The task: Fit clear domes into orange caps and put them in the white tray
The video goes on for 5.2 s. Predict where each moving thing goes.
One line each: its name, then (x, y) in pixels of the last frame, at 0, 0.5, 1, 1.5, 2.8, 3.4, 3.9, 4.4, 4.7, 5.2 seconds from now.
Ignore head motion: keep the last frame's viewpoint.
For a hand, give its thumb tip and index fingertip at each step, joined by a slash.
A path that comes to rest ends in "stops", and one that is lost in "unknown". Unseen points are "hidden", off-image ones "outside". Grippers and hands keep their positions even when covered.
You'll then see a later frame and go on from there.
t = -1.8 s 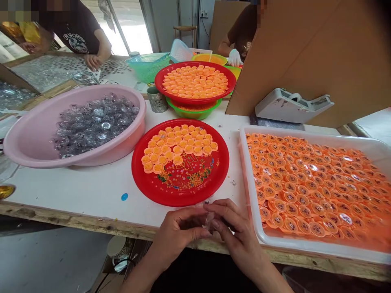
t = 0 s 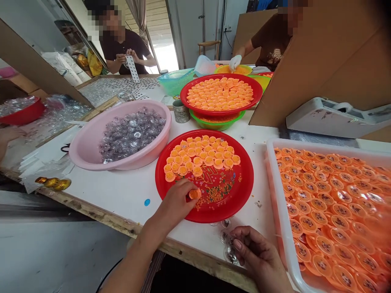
orange cap: (194, 195) (205, 199) (206, 200) (209, 202) (221, 207) (210, 198) (360, 183) hidden hidden hidden
orange cap: (197, 172) (197, 172) (197, 172) (197, 172) (197, 172) (197, 172) (200, 174) (202, 177) (205, 191) (203, 200)
clear dome: (228, 239) (229, 221) (227, 196) (229, 194) (221, 202) (212, 194) (370, 179) hidden hidden hidden
left hand: (196, 197)/(200, 195) (208, 201)/(210, 195) (211, 204)/(211, 195) (214, 208)/(214, 196) (220, 212)/(218, 198) (212, 199)/(210, 191) unknown
right hand: (234, 239)/(232, 237) (231, 219)/(230, 219) (229, 194)/(229, 199) (232, 194)/(232, 198) (227, 212)/(228, 216) (218, 202)/(215, 199) (368, 183)/(357, 181) unknown

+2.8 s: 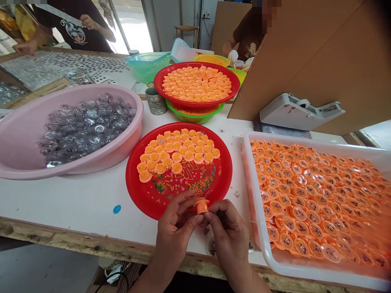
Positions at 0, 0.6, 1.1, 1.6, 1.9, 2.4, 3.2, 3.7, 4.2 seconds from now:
orange cap: (202, 206) (191, 197) (321, 169) hidden hidden hidden hidden hidden hidden
orange cap: (177, 168) (177, 168) (180, 172) (183, 175) (186, 191) (182, 201) (181, 195) (193, 201) (204, 213)
clear dome: (202, 201) (192, 193) (322, 166) hidden hidden hidden hidden hidden hidden
clear dome: hidden hidden hidden hidden hidden (220, 229) (216, 225) (214, 229) (210, 220)
left hand: (201, 212)/(198, 197) (192, 199)/(190, 190) unknown
right hand: (208, 211)/(208, 215) (198, 201)/(196, 198) (321, 169)/(313, 168) unknown

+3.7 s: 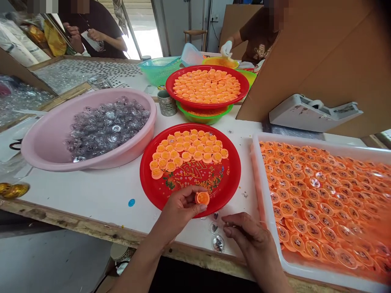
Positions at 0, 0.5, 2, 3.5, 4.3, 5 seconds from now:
orange cap: (202, 198) (213, 209) (227, 209) (349, 174) hidden hidden
orange cap: (208, 158) (208, 158) (208, 158) (205, 160) (194, 192) (199, 193)
clear dome: (222, 225) (219, 216) (226, 207) (349, 171) hidden hidden
left hand: (208, 205)/(206, 191) (219, 214)/(220, 200) (224, 217)/(229, 214) (214, 159)/(210, 157) (200, 195)/(197, 185) (206, 196)/(201, 187)
right hand: (227, 226)/(222, 221) (223, 218)/(220, 214) (235, 220)/(231, 221) (371, 157)/(372, 157) (227, 227)/(214, 225) (234, 222)/(225, 220)

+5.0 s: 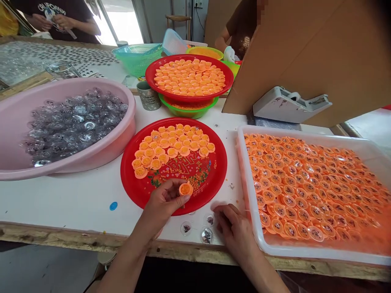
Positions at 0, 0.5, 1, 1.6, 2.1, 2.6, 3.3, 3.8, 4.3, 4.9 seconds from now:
orange cap: (186, 190) (181, 190) (178, 193) (208, 204) (209, 208) (211, 206) (204, 191) hidden hidden hidden
orange cap: hidden hidden hidden hidden hidden hidden hidden hidden (193, 144) (195, 167)
clear dome: (211, 220) (208, 219) (213, 232) (216, 208) (212, 211) (211, 203) (199, 190) hidden hidden hidden
left hand: (191, 193)/(187, 184) (188, 192)/(182, 181) (188, 194)/(182, 184) (208, 205)/(212, 192) (215, 217)/(221, 196) (210, 212)/(211, 199) unknown
right hand: (221, 215)/(212, 214) (212, 224)/(206, 224) (213, 228)/(213, 227) (217, 206)/(216, 208) (212, 211)/(215, 215) (216, 213)/(212, 203) (206, 201)/(203, 195) unknown

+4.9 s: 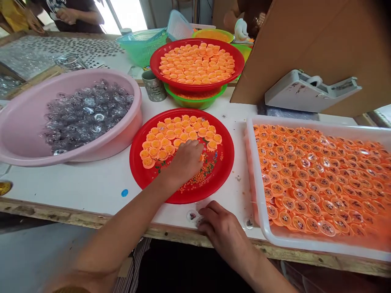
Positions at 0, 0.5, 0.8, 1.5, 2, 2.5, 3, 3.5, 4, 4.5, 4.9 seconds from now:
orange cap: (201, 158) (191, 181) (196, 183) (197, 173) (193, 173) (194, 180) (198, 181) (202, 185) (201, 187) (209, 187) (211, 189)
clear dome: hidden hidden hidden (228, 213) (229, 210) (217, 214) (217, 188) (218, 189) (214, 189) (213, 189) (213, 192)
left hand: (199, 157)/(203, 157) (200, 180)/(200, 172) (198, 179)/(200, 173) (197, 170)/(197, 166) (194, 172)/(194, 167) (192, 176)/(194, 174) (198, 174)/(198, 175) (201, 179)/(203, 179) (201, 180)/(203, 179) (211, 185)/(213, 177) (210, 187)/(215, 182)
right hand: (208, 222)/(201, 224) (214, 206)/(213, 207) (218, 200)/(216, 200) (243, 235)/(224, 212) (237, 217)/(226, 209) (220, 213)/(218, 213) (218, 188)/(219, 187) (221, 189)/(220, 185) (219, 189)/(217, 181) (215, 187)/(215, 187) (215, 189)/(217, 194)

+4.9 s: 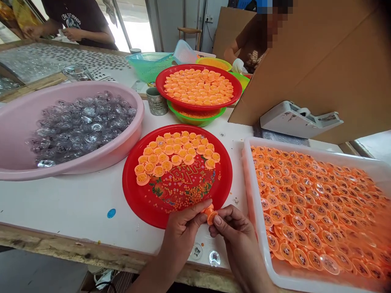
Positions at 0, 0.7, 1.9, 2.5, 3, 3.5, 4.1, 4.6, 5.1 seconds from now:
orange cap: (211, 215) (212, 214) (230, 206) hidden hidden hidden hidden hidden hidden
orange cap: (210, 164) (210, 164) (210, 164) (210, 164) (210, 161) (197, 195) (182, 194) (183, 201) (191, 208)
clear dome: (213, 219) (214, 218) (231, 202) hidden hidden hidden hidden hidden hidden
clear dome: (214, 259) (214, 259) (214, 259) (214, 259) (214, 259) (214, 259) (214, 259) (216, 236) (218, 231)
right hand: (215, 216)/(216, 221) (216, 215)/(218, 219) (234, 213)/(225, 205) unknown

